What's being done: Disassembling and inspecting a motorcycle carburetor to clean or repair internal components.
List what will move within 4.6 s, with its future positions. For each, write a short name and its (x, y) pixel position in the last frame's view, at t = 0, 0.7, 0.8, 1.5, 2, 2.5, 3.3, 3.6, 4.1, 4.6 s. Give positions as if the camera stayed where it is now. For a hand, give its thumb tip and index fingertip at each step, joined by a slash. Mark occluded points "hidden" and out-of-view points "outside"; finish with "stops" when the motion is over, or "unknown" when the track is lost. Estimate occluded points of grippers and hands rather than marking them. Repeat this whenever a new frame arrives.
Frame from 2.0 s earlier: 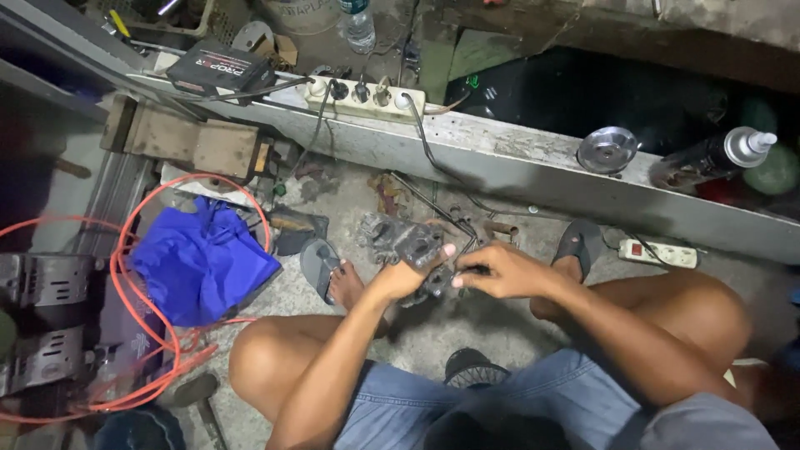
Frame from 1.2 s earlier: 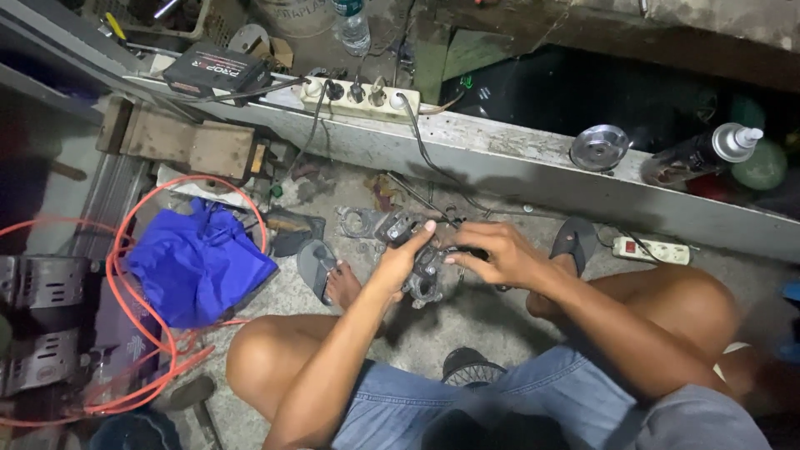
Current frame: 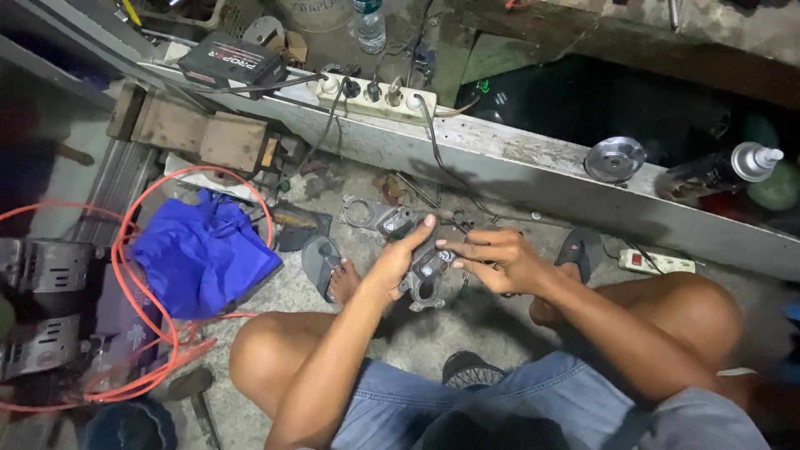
grey cast metal bracket: (404, 241) (394, 237) (398, 237) (410, 243) (407, 244) (405, 243) (395, 247) (426, 263) (396, 242) (399, 247)
small steel wrench: (478, 260) (477, 260) (480, 259) (490, 257) (484, 262) (483, 259) (475, 262) (495, 257) (488, 252) (484, 259)
left hand: (440, 215)/(442, 230) (420, 201)/(436, 226) (423, 207)/(436, 227) (462, 225)/(451, 209) (467, 227)/(452, 208) (440, 222)/(426, 220) (428, 200)/(427, 194) (425, 230)/(436, 212) (448, 214)/(449, 223) (439, 231)/(438, 247)
right hand: (457, 259)/(443, 248) (462, 256)/(451, 246) (463, 256)/(451, 247) (466, 266)/(469, 267) (457, 262)/(470, 273) (464, 251)/(468, 266) (463, 237)/(463, 257) (475, 243)/(485, 262) (467, 253)/(467, 239) (460, 258)/(465, 248)

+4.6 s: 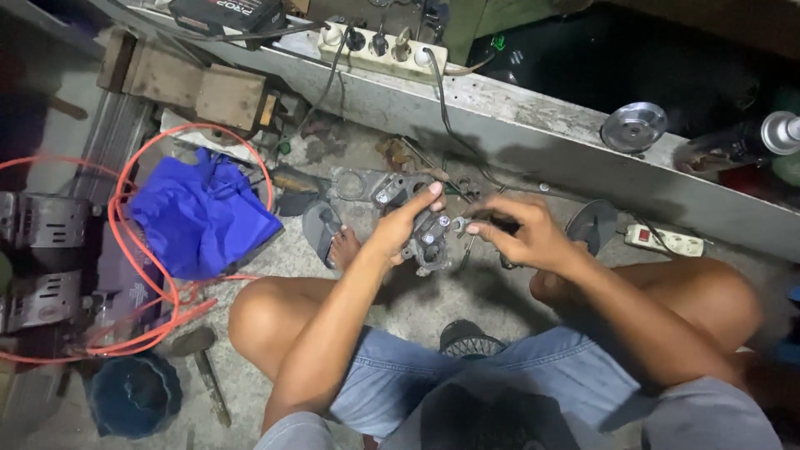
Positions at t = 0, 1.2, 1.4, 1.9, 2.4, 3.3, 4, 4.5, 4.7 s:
grey cast metal bracket: (400, 210) (429, 222) (428, 221) (428, 219) (427, 215) (431, 218) (412, 191) (416, 196) (421, 200)
small steel wrench: (488, 224) (496, 238) (498, 239) (495, 232) (491, 223) (487, 233) (497, 201) (500, 211) (495, 222)
left hand: (441, 194)/(439, 211) (472, 222)/(461, 221) (473, 221)/(459, 222) (468, 221)/(448, 230) (463, 219)/(445, 227) (467, 222)/(455, 226) (462, 172)/(455, 182) (468, 180)/(460, 188) (479, 190)/(460, 197)
right hand: (463, 222)/(468, 212) (485, 246)/(462, 227) (487, 251)/(461, 226) (481, 251)/(461, 231) (475, 239)/(466, 230) (472, 245)/(462, 231) (476, 204)/(478, 200) (477, 215)/(482, 218) (474, 224)/(476, 228)

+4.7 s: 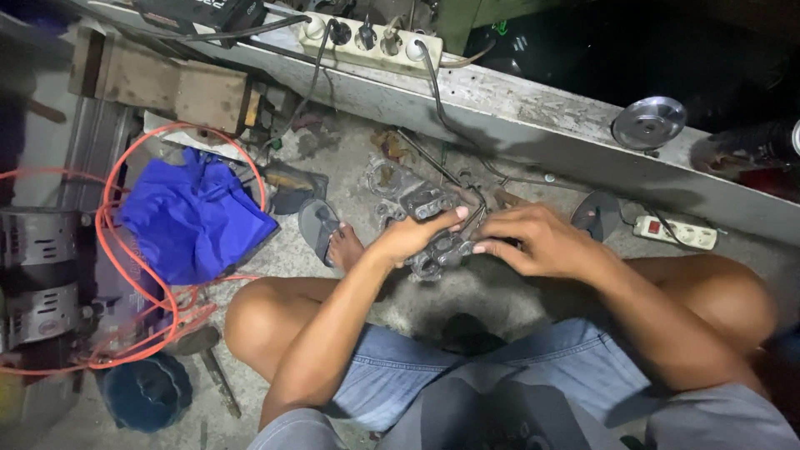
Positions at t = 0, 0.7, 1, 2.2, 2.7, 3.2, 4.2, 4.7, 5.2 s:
grey cast metal bracket: (419, 214) (406, 213) (397, 212) (427, 219) (430, 226) (420, 228) (429, 239) (417, 223) (420, 228)
small steel wrench: (498, 243) (488, 239) (480, 255) (495, 246) (493, 256) (491, 247) (505, 223) (495, 250) (499, 252)
left hand: (480, 207)/(461, 206) (452, 197)/(442, 204) (451, 184)/(449, 192) (470, 220)/(458, 215) (485, 235)/(463, 233) (479, 223)/(453, 231) (430, 193)/(431, 177) (461, 213)/(456, 217) (466, 222)/(456, 219)
right hand: (474, 246)/(477, 248) (467, 228)/(474, 248) (469, 231)/(469, 259) (480, 251)/(480, 256) (480, 261)/(466, 263) (470, 248)/(472, 255) (491, 218)/(498, 239) (482, 249)/(468, 244) (483, 256)/(471, 245)

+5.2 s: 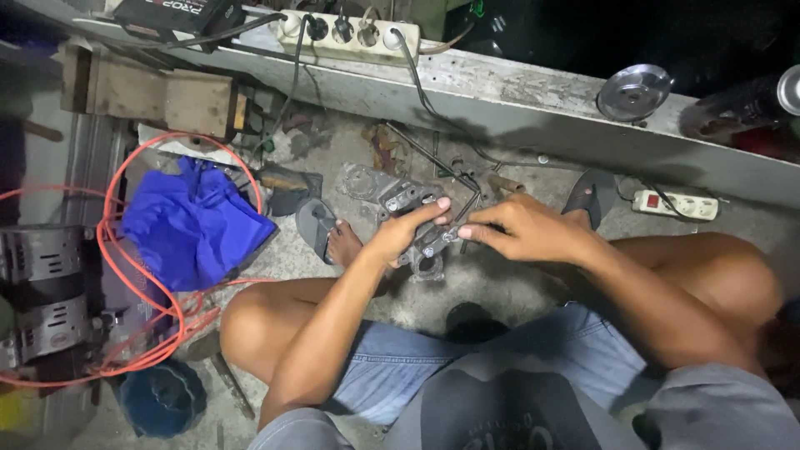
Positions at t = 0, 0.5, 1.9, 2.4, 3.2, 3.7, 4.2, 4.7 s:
grey cast metal bracket: (405, 211) (418, 214) (413, 214) (401, 217) (391, 219) (396, 224) (387, 219) (390, 204)
small steel wrench: (482, 229) (484, 232) (491, 221) (489, 220) (485, 222) (491, 239) (477, 246) (472, 232)
left hand: (449, 202)/(442, 201) (462, 212)/(445, 216) (462, 210)/(458, 217) (440, 206)/(429, 208) (439, 194)/(433, 216) (437, 190)/(428, 215) (439, 187)/(436, 205) (436, 164)/(427, 171)
right hand: (467, 234)/(455, 224) (473, 238)/(458, 231) (468, 239)/(474, 219) (470, 232)/(480, 214) (467, 229)/(472, 220) (470, 242)/(478, 248) (459, 232)/(462, 254) (458, 212)/(473, 242)

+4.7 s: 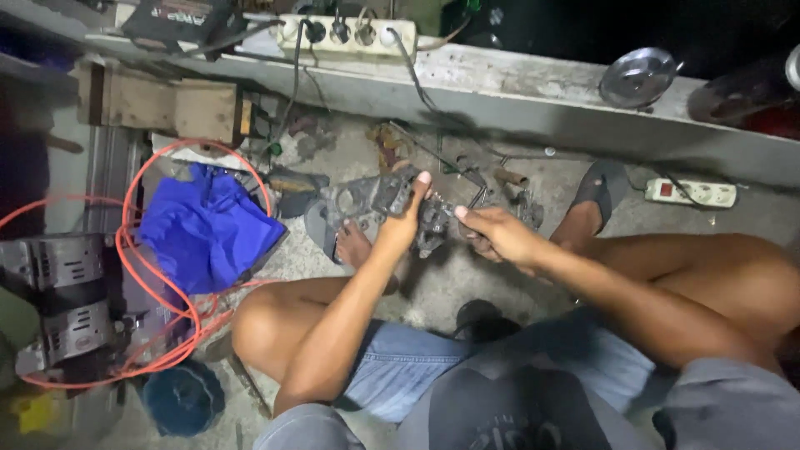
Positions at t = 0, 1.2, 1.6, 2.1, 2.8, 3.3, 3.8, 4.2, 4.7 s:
grey cast metal bracket: (390, 204) (445, 248) (442, 249) (430, 245) (377, 215) (389, 225) (366, 232) (368, 228) (400, 214)
small steel wrench: (472, 228) (500, 225) (492, 230) (489, 228) (482, 229) (461, 253) (463, 233) (460, 237) (449, 225)
left hand: (432, 162)/(425, 170) (471, 256)/(457, 266) (474, 255)/(461, 257) (479, 252)/(465, 267) (397, 168)/(409, 193) (442, 185)/(441, 182) (372, 172)/(376, 168) (381, 171)/(383, 168) (410, 153)/(396, 148)
right hand: (457, 209)/(474, 237) (488, 233)/(477, 220) (473, 232)/(482, 233) (463, 227)/(475, 230) (459, 226)/(468, 239) (436, 253)/(447, 265) (448, 221)/(447, 244) (446, 218)/(442, 246) (450, 200)/(441, 221)

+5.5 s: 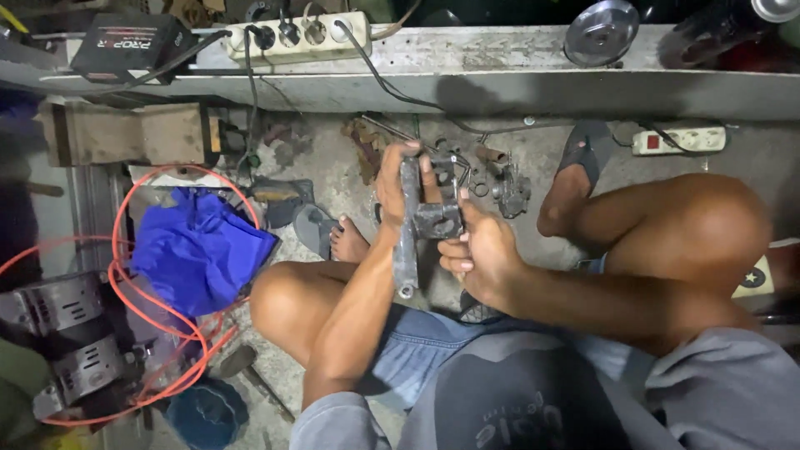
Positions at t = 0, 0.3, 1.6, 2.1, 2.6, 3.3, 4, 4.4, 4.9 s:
grey cast metal bracket: (419, 219) (397, 226) (426, 177) (383, 164) (405, 184) (401, 207) (382, 194) (336, 182) (359, 179)
small steel wrench: (459, 210) (448, 229) (463, 178) (461, 169) (467, 180) (461, 199) (465, 150) (445, 194) (444, 209)
left hand: (422, 158)/(412, 149) (407, 165)/(403, 155) (396, 188)/(420, 154) (368, 167)/(390, 176) (389, 185)/(405, 200) (400, 201)/(401, 214) (360, 172)/(369, 187) (290, 174)/(325, 183) (330, 176)/(351, 182)
right hand: (458, 193)/(456, 219) (449, 202)/(447, 229) (435, 187)/(442, 169) (439, 169)/(446, 175) (442, 187)/(457, 195) (444, 196)/(460, 209) (443, 144)/(442, 155) (428, 189)/(443, 203) (431, 208)/(423, 209)

